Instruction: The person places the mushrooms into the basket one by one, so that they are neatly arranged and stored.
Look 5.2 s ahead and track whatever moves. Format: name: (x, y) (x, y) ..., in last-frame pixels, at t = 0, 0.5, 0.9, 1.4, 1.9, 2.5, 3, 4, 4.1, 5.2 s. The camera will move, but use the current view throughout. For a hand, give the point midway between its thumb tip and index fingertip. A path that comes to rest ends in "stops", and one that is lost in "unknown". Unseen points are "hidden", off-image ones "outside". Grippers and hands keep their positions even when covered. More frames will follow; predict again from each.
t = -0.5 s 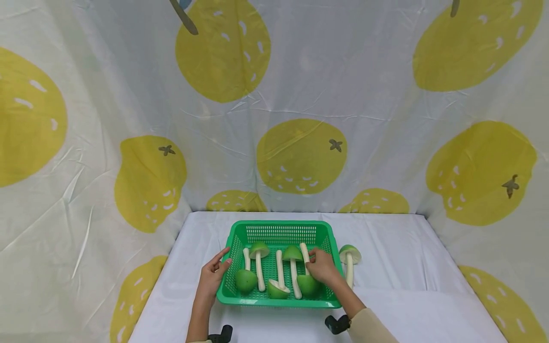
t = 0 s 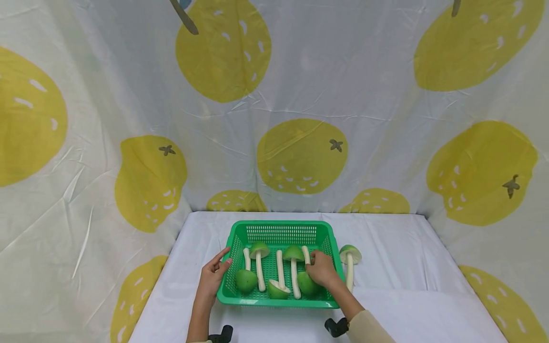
right hand: (315, 260) (312, 259) (314, 254) (326, 245) (336, 243) (355, 249) (366, 257) (364, 268) stops

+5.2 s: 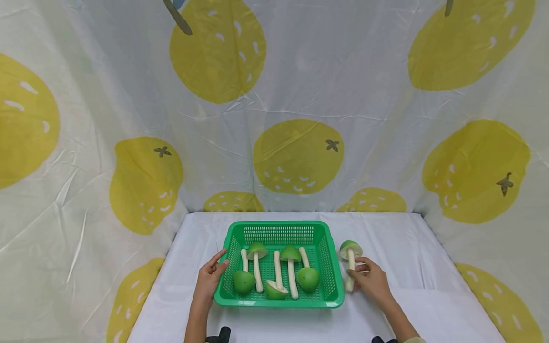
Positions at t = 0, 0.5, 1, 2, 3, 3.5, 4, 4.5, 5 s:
green-capped mushroom with white stem: (351, 261) (355, 254) (354, 248) (346, 242) (331, 241) (322, 244) (315, 247) (313, 250) (312, 255)
right hand: (357, 268) (359, 262) (359, 255) (352, 247) (337, 247) (328, 249) (320, 252) (317, 254) (318, 256)

